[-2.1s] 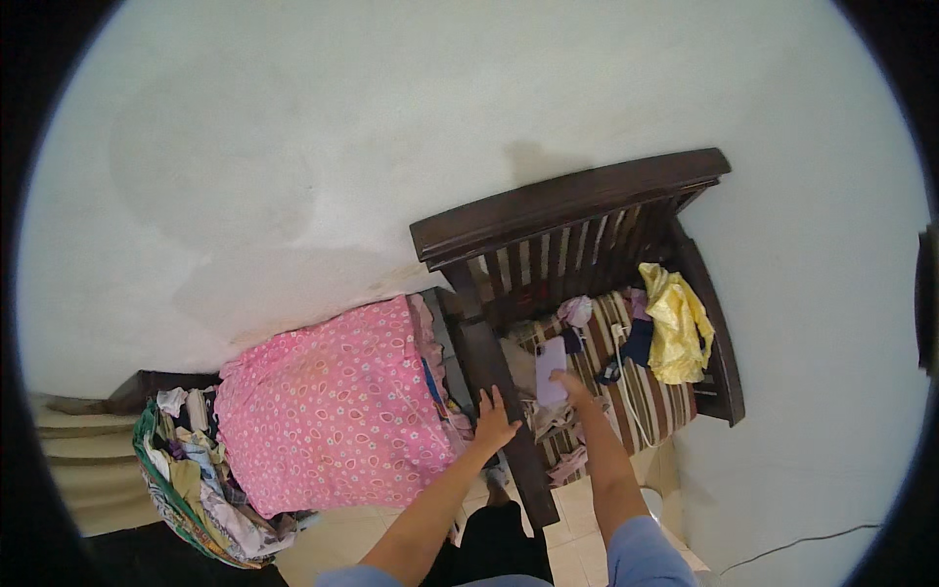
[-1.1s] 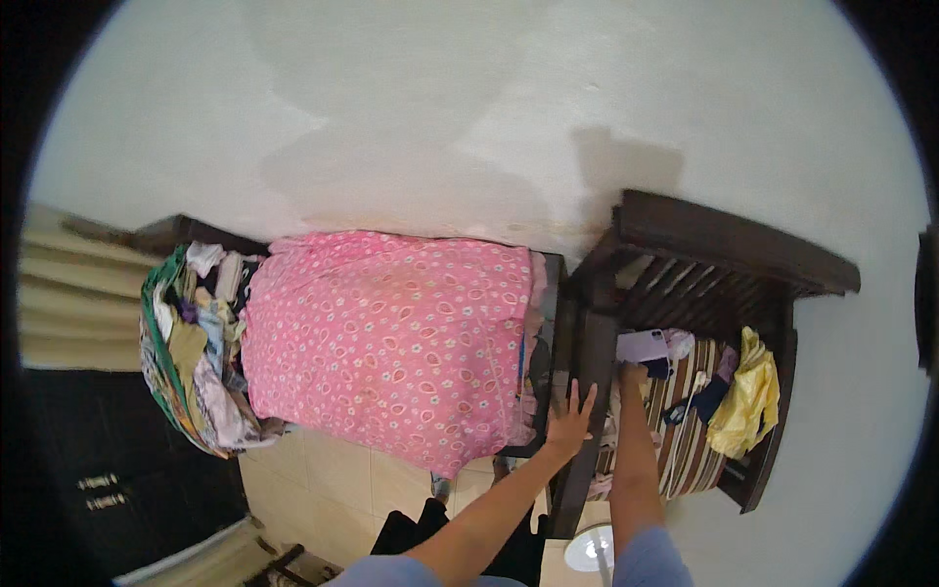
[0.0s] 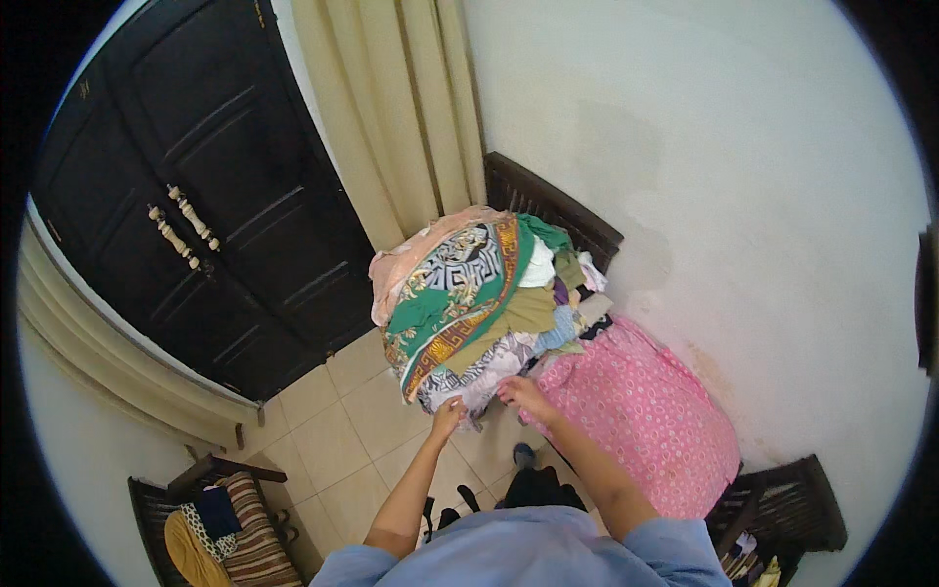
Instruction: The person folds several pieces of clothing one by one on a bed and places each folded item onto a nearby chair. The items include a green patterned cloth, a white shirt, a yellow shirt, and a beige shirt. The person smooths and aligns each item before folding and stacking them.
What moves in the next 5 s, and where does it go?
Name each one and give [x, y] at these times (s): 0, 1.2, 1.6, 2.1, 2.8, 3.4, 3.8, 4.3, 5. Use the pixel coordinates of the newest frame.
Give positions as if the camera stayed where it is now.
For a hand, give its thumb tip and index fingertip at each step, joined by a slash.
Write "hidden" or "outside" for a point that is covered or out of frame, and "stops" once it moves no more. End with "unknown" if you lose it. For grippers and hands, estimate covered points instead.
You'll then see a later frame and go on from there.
green patterned cloth: [455, 291] [501, 299] [566, 365] [636, 437] [695, 465] [674, 460] [661, 460] [648, 466] [650, 461]
left hand: [464, 405]/[461, 396] [456, 339]/[461, 320] [507, 395]/[504, 372] [545, 404]/[548, 396] [613, 339]/[606, 339] [610, 320]/[607, 297] [591, 315]/[581, 295] [576, 314]/[580, 306] [564, 304]/[568, 296]
right hand: [502, 389]/[498, 384] [624, 342]/[611, 331] [684, 430]/[673, 418] [743, 559]/[754, 539] [772, 528]/[771, 523] [748, 520]/[756, 519] [758, 540]/[753, 534] [729, 541]/[736, 536] [741, 553]/[746, 550]

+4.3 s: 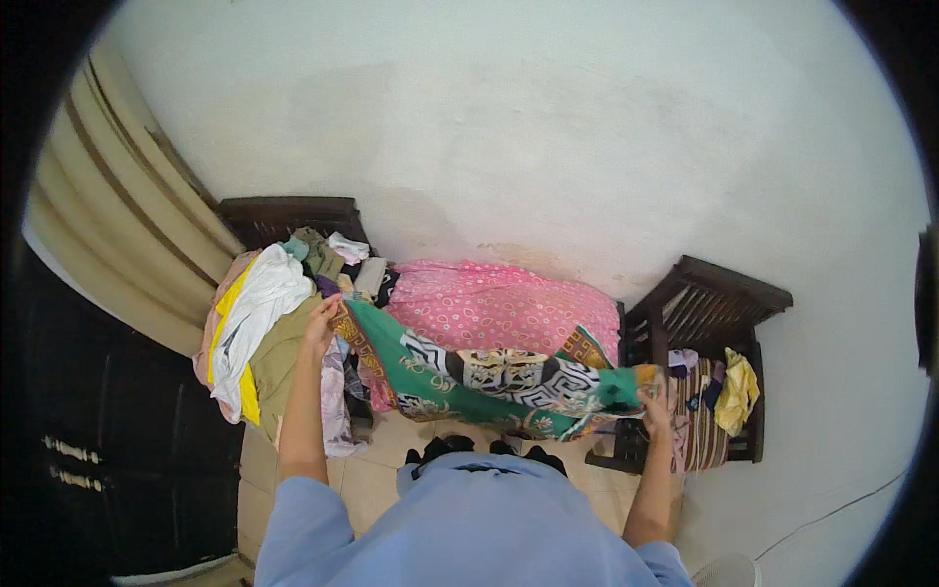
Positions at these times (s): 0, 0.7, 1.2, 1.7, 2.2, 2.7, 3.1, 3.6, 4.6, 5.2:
green patterned cloth: [496, 384] [493, 380] [488, 378] [459, 371] [440, 396] [437, 418] [440, 418] [416, 419] [441, 418] [427, 416]
left hand: [336, 303]/[337, 291] [324, 300]/[325, 289] [313, 290]/[310, 284] [249, 276]/[249, 270] [235, 305]/[234, 299] [257, 280]/[253, 273] [410, 375]/[414, 372] [451, 446]/[452, 439] [478, 436]/[482, 426] [475, 422]/[477, 414]
right hand: [648, 384]/[654, 374] [672, 386]/[675, 379] [697, 379]/[695, 378] [723, 374]/[727, 368] [731, 421]/[734, 420] [721, 431]/[722, 431] [506, 465]/[509, 454] [453, 445]/[455, 435] [499, 442]/[500, 433] [483, 436]/[486, 429]

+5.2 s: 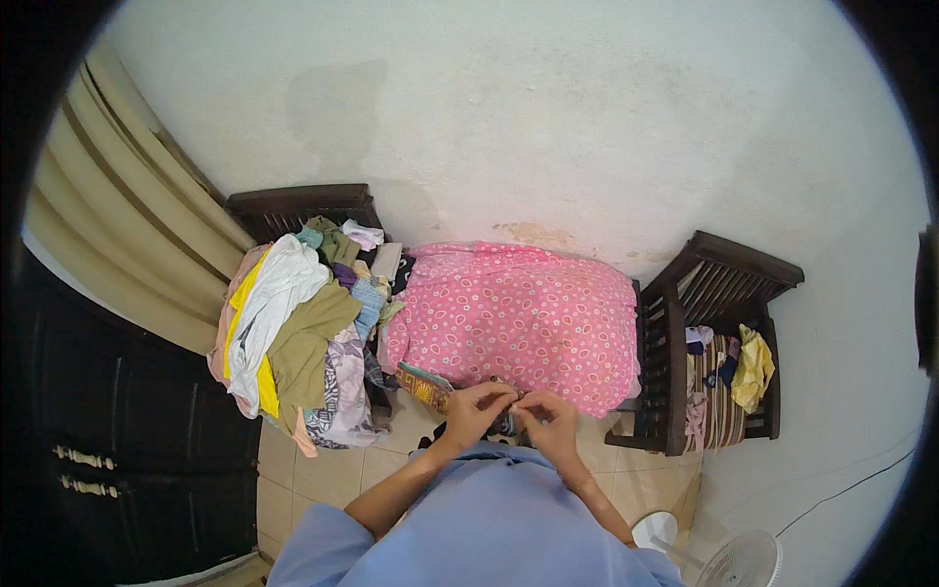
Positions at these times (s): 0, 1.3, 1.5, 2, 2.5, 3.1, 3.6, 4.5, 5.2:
green patterned cloth: [458, 393] [339, 416] [349, 401] [428, 371] [484, 364] [570, 262] [551, 315] [551, 327] [568, 272]
left hand: [507, 397]/[509, 389] [223, 382]/[219, 378] [233, 358]/[230, 354] [296, 315]/[295, 309] [349, 285]/[349, 287] [482, 156]/[478, 159] [464, 332]/[463, 330] [488, 283]/[469, 287] [491, 230]/[490, 232]
right hand: [515, 411]/[518, 404] [463, 447]/[456, 425] [505, 405]/[499, 391] [602, 362]/[602, 342] [690, 374]/[693, 372] [682, 224]/[686, 228] [617, 372]/[619, 376] [626, 287]/[620, 291] [643, 267]/[645, 263]

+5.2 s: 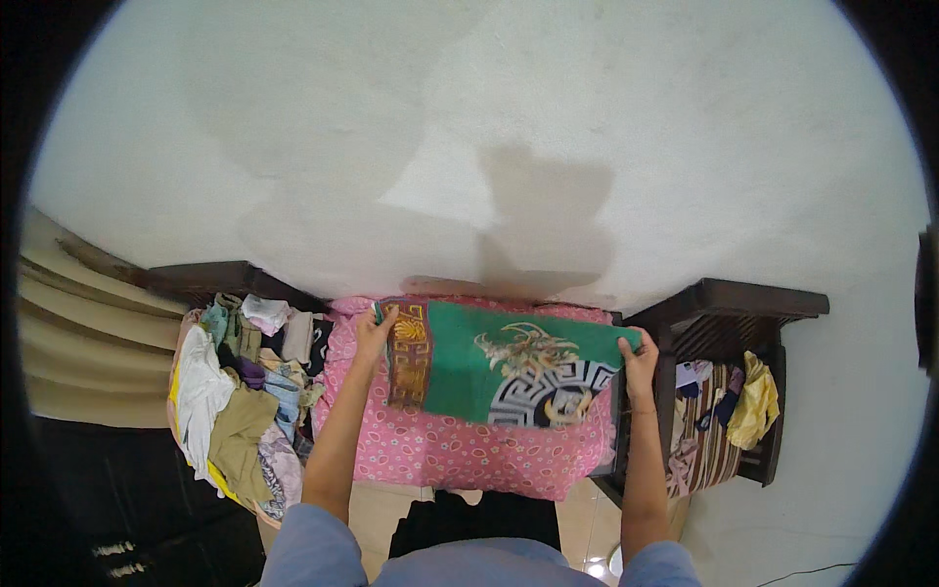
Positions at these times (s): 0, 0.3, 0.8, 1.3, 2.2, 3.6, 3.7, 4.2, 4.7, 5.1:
green patterned cloth: [506, 364] [505, 351] [493, 410] [496, 412] [439, 405] [428, 400] [427, 401] [502, 414] [554, 455] [596, 538]
left hand: [396, 311]/[397, 310] [359, 354]/[364, 339] [395, 454]/[393, 449] [419, 442]/[407, 427] [422, 395]/[419, 389] [423, 440]/[417, 411] [438, 440]/[433, 412] [483, 375]/[507, 384] [502, 399]/[527, 399] [509, 404]/[535, 419]
right hand: [620, 340]/[624, 333] [650, 409]/[652, 403] [582, 462]/[585, 457] [567, 453]/[576, 443] [406, 457]/[420, 426] [469, 445]/[498, 432] [463, 445]/[489, 428] [466, 481]/[483, 444] [557, 497]/[536, 472] [599, 547]/[601, 525]

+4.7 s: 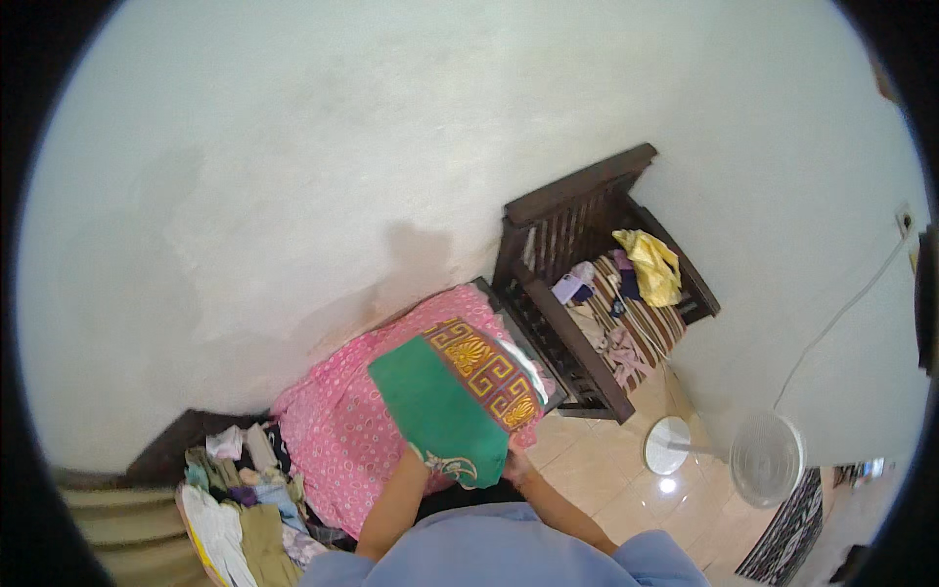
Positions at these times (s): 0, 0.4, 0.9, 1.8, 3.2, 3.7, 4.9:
green patterned cloth: [455, 399] [522, 435] [641, 382] [629, 335] [640, 328] [640, 328] [612, 365]
white charger with cable: hidden [621, 321] [621, 321] [621, 321] [663, 270] [648, 277] [660, 273]
left hand: [407, 391]/[430, 381] [404, 387]/[435, 388] [574, 366]/[577, 357] [581, 338]/[571, 326] [651, 256]/[656, 254] [629, 264]/[631, 248] [548, 323]/[544, 312]
right hand: [507, 436]/[481, 430] [566, 448]/[558, 432] [644, 425]/[639, 415] [629, 384]/[635, 385] [706, 306]/[710, 297] [667, 316]/[674, 305] [619, 404]/[618, 404]

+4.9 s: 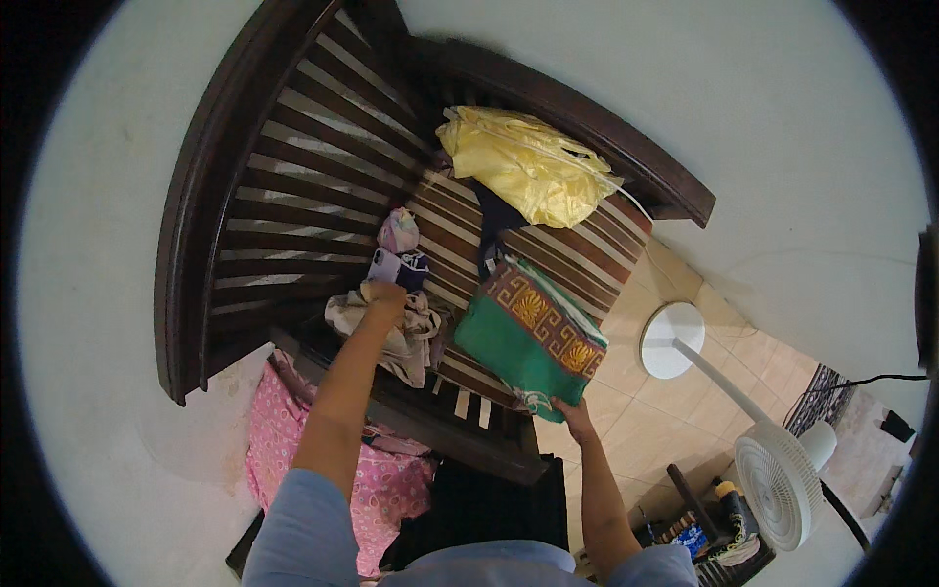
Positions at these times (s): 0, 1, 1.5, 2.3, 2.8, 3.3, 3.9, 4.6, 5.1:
green patterned cloth: [531, 335] [519, 348] [507, 365] [507, 365] [507, 365] [507, 365] [507, 365] [507, 365] hidden
beige garment: [399, 332] [399, 332] [393, 331] [393, 354] [394, 345] [262, 379] [281, 359] [290, 363] [290, 363]
left hand: [399, 328]/[393, 303] [459, 354]/[444, 336] [397, 302]/[385, 284] [376, 390]/[363, 372] [361, 393]/[347, 377] [254, 380]/[246, 358] [295, 368]/[271, 356] [366, 559]/[339, 559] outside
right hand: [552, 402]/[558, 388] [548, 396]/[564, 375] [473, 306]/[471, 297] [433, 346]/[430, 309] [444, 338]/[444, 309] [342, 383]/[344, 356] [338, 380]/[350, 345] [344, 508]/[342, 503] outside

